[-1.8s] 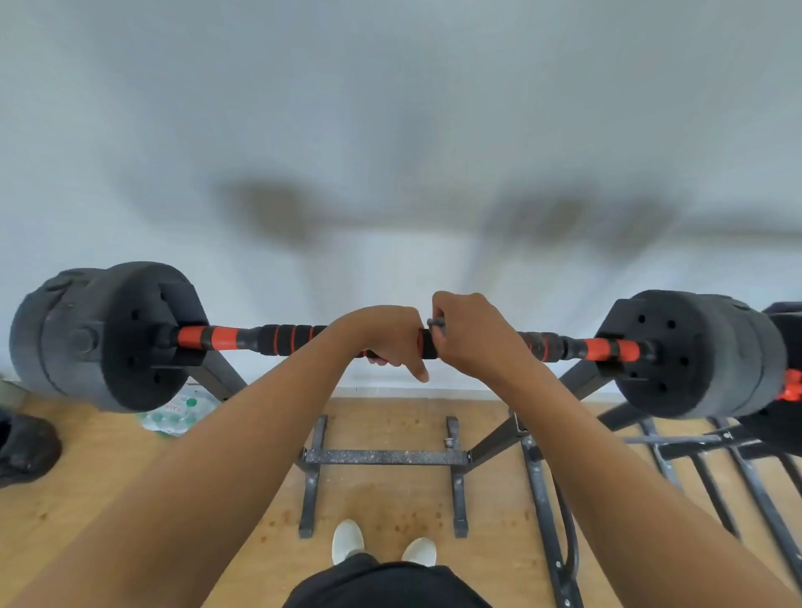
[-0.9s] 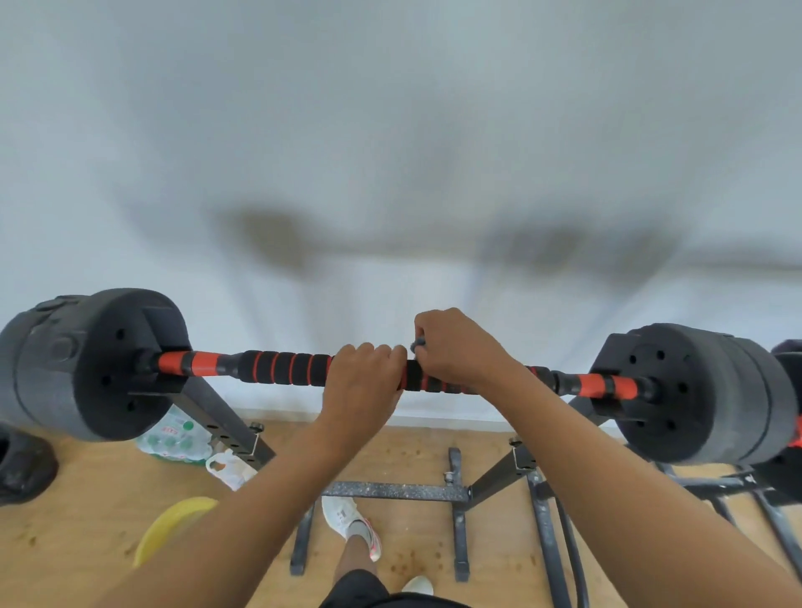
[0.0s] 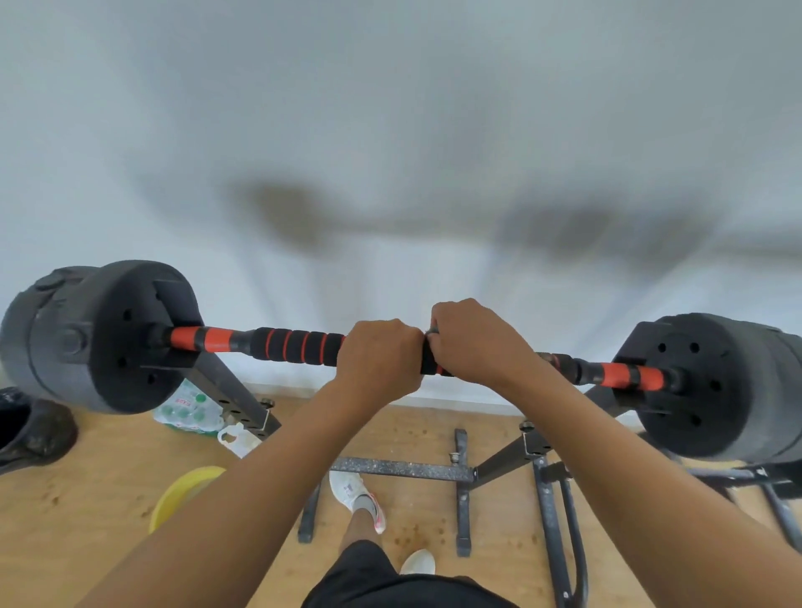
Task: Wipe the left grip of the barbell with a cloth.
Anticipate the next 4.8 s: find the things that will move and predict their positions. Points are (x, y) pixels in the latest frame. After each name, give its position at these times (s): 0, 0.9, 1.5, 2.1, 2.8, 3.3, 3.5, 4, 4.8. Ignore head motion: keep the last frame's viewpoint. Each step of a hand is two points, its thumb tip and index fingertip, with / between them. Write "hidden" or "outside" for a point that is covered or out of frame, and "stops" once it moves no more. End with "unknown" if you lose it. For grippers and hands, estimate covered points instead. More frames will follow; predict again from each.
small gray cloth: (432, 332) (430, 349) (429, 347) (483, 366) (469, 339) (471, 347) (470, 339) (467, 345) (468, 346)
left hand: (407, 349)/(401, 358) (428, 398)/(391, 376) (417, 379)/(393, 372) (438, 374)/(426, 366) (436, 369)/(428, 367) (431, 368)/(426, 372) (431, 366)/(428, 367) (420, 367)/(423, 373) (445, 388)/(428, 375)
right hand: (446, 336)/(447, 343) (436, 354)/(439, 356) (455, 369)/(443, 359) (469, 361)/(477, 361) (463, 340)/(466, 347) (464, 347)/(469, 353) (463, 342)/(468, 348) (464, 347)/(466, 350) (474, 352)/(471, 356)

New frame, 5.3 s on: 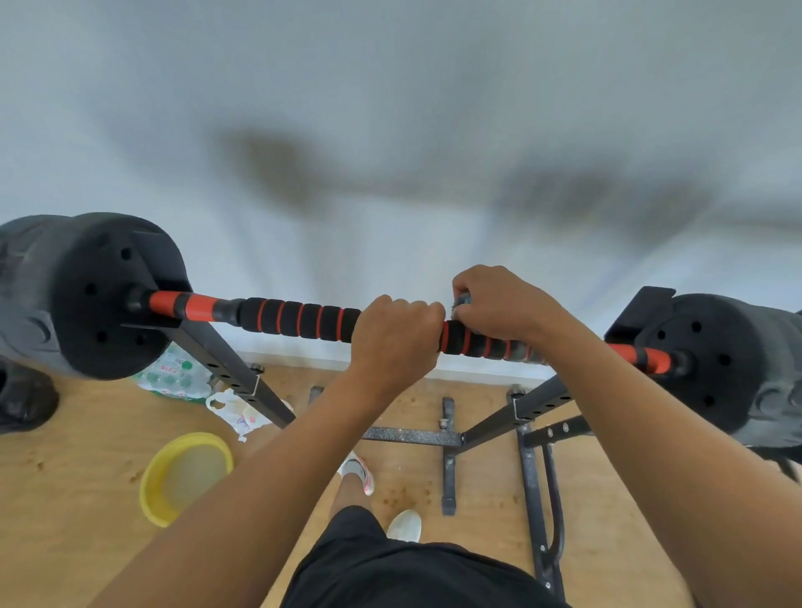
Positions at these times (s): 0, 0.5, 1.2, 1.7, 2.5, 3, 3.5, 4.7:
small gray cloth: (461, 301) (468, 307) hidden hidden (484, 306) (483, 312) (478, 349) (476, 311)
left hand: (417, 330)/(416, 335) (424, 331)/(417, 333) (423, 348)/(416, 340) (417, 311)/(415, 321) (424, 318)/(409, 323) (437, 320)/(417, 321) (428, 351)/(418, 351) (430, 339)/(417, 329)
right hand: (465, 308)/(463, 314) (465, 311)/(467, 315) (477, 328)/(449, 317) (476, 317)/(457, 319) (474, 333)/(454, 317) (478, 345)/(449, 297) (475, 390)/(445, 321) (475, 308)/(486, 308)

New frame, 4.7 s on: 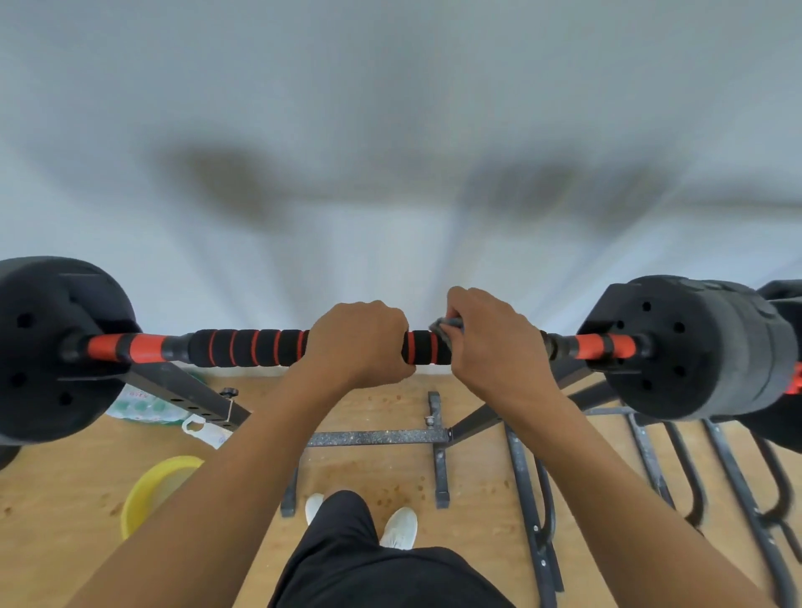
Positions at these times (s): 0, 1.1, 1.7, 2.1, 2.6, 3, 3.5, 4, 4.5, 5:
black and red barbell: (378, 347) (402, 353) (402, 354) (399, 353) (400, 352) (396, 353) (397, 353) (396, 352) (395, 354) (393, 345)
small gray cloth: (445, 326) (456, 336) (462, 332) (449, 318) (453, 319) (462, 337) (465, 336) (457, 316) (446, 315) (460, 319)
left hand: (402, 355)/(388, 348) (429, 380)/(411, 375) (429, 376)/(418, 373) (432, 340)/(428, 345) (420, 344)/(413, 351) (424, 374)/(413, 370) (421, 378)/(409, 367) (428, 370)/(422, 339) (402, 354)/(403, 361) (410, 351)/(407, 347)
right hand: (444, 322)/(455, 322) (467, 338)/(469, 328) (462, 327)/(468, 333) (460, 322)/(458, 319) (467, 329)/(463, 321) (464, 338)/(466, 337) (459, 338)/(464, 336) (453, 322)/(455, 324) (439, 321)/(439, 325) (460, 341)/(429, 336)

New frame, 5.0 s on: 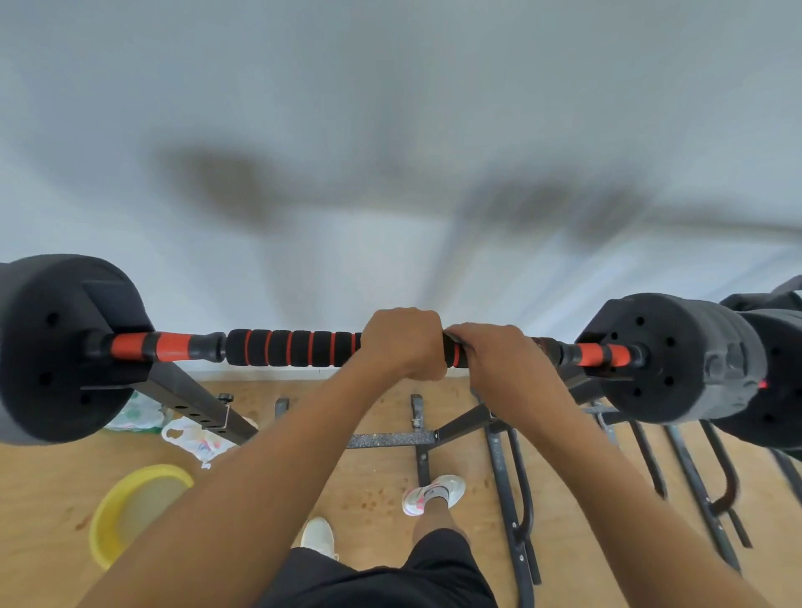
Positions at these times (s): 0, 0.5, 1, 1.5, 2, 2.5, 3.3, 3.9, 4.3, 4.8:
black and red barbell: (407, 351) (412, 344) (413, 338) (409, 346) (414, 346) (413, 344) (412, 346) (411, 347) (413, 357) (421, 359)
small gray cloth: (473, 326) (489, 330) (484, 332) (485, 334) (485, 340) (509, 376) (479, 319) (499, 342) (494, 342) (489, 338)
left hand: (424, 357)/(421, 352) (445, 338)/(427, 345) (449, 360)/(422, 349) (452, 377)/(421, 366) (445, 383)/(424, 368) (476, 350)/(459, 351) (459, 361)/(439, 355) (455, 357)/(439, 347) (457, 371)/(443, 358) (451, 369)/(446, 356)
right hand: (476, 347)/(445, 342) (478, 358)/(455, 339) (474, 371)/(456, 331) (476, 377)/(456, 322) (478, 393)/(465, 322) (514, 376)/(504, 364) (491, 320)/(493, 320) (497, 334)/(509, 342) (492, 335)/(502, 340) (494, 335)/(502, 335)

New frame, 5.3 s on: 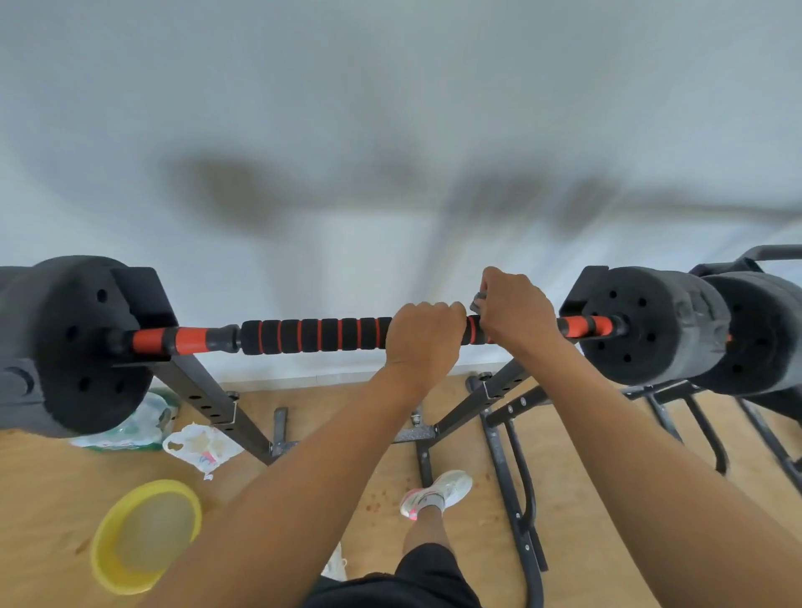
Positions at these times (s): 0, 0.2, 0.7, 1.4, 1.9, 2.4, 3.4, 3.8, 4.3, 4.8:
small gray cloth: (477, 302) (492, 314) (492, 306) (477, 296) (473, 308) (492, 304) (495, 302) (470, 308) (502, 348) (512, 306)
left hand: (434, 336)/(438, 333) (474, 352)/(441, 340) (458, 343)/(443, 332) (446, 331)/(445, 332) (467, 339)/(442, 328) (460, 349)/(443, 339) (441, 314)/(434, 316) (443, 322)/(438, 319) (468, 348)/(441, 340) (476, 334)/(438, 336)
right hand: (484, 299)/(489, 296) (490, 305)/(499, 308) (487, 304)/(494, 305) (474, 298)/(467, 299) (498, 331)/(467, 295) (492, 338)/(464, 305) (498, 335)/(473, 301) (504, 330)/(474, 295) (498, 342)/(485, 330) (504, 301)/(505, 302)

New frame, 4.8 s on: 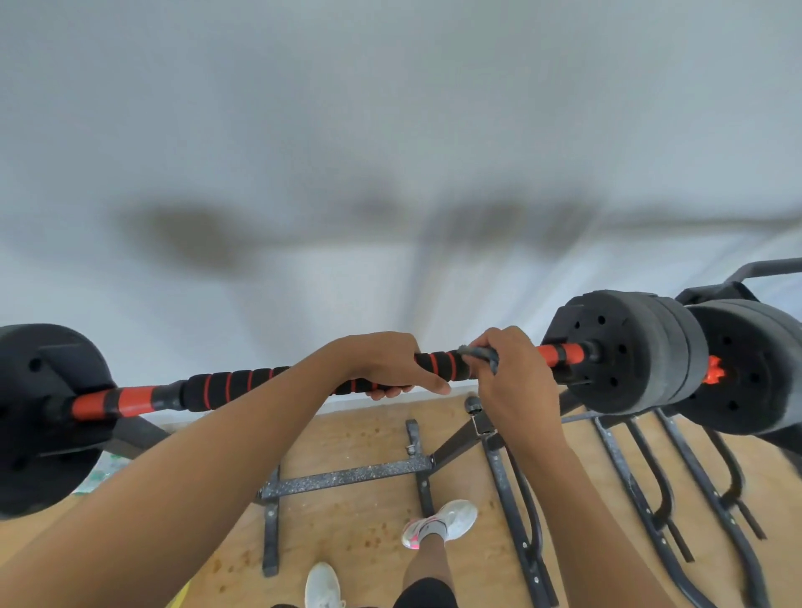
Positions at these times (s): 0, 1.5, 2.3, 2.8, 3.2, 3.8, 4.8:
black and red barbell: (373, 376) (381, 382) (391, 385) (388, 384) (391, 385) (385, 385) (382, 391)
small gray cloth: (480, 355) (463, 350) hidden hidden hidden (464, 352) (466, 359)
left hand: (445, 385)/(406, 387) (424, 384)/(417, 382) (443, 394)/(424, 388) (434, 377)/(418, 387) (439, 393)/(420, 393) (437, 377)/(421, 384) (455, 405)/(440, 394)
right hand: (471, 350)/(473, 351) (482, 359)/(470, 353) (487, 365)/(486, 355) (480, 355)/(473, 345) stops

